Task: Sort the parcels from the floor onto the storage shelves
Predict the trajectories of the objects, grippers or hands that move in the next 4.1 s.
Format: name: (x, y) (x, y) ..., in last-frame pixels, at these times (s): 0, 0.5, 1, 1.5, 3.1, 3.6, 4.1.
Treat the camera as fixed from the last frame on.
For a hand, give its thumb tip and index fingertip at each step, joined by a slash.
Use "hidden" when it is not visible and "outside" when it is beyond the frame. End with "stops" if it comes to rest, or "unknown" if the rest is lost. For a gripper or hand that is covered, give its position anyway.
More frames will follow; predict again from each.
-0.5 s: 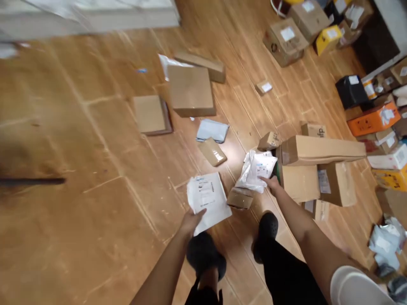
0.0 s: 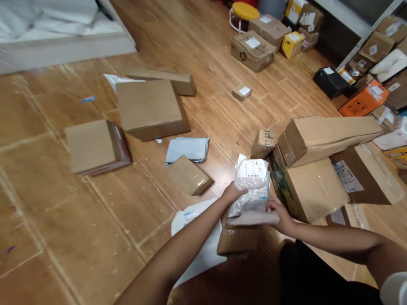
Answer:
glossy grey-white plastic mailer: (252, 191) (225, 196) outside (156, 292) hidden hidden (194, 260)
white padded mailer with colored print: hidden (266, 190) (256, 190) (256, 190) hidden hidden hidden
small white pouch with label: hidden hidden (234, 179) (234, 179) (238, 177) (238, 169) (201, 235)
left hand: (248, 191)/(244, 185) (228, 190)/(222, 193) (134, 293)/(117, 297) (191, 258)/(187, 269) unknown
right hand: (260, 217)/(264, 211) (266, 198)/(268, 193) (206, 265)/(194, 218) (190, 278)/(189, 281) (223, 191)/(229, 192) (236, 172)/(241, 170) (183, 237)/(190, 223)

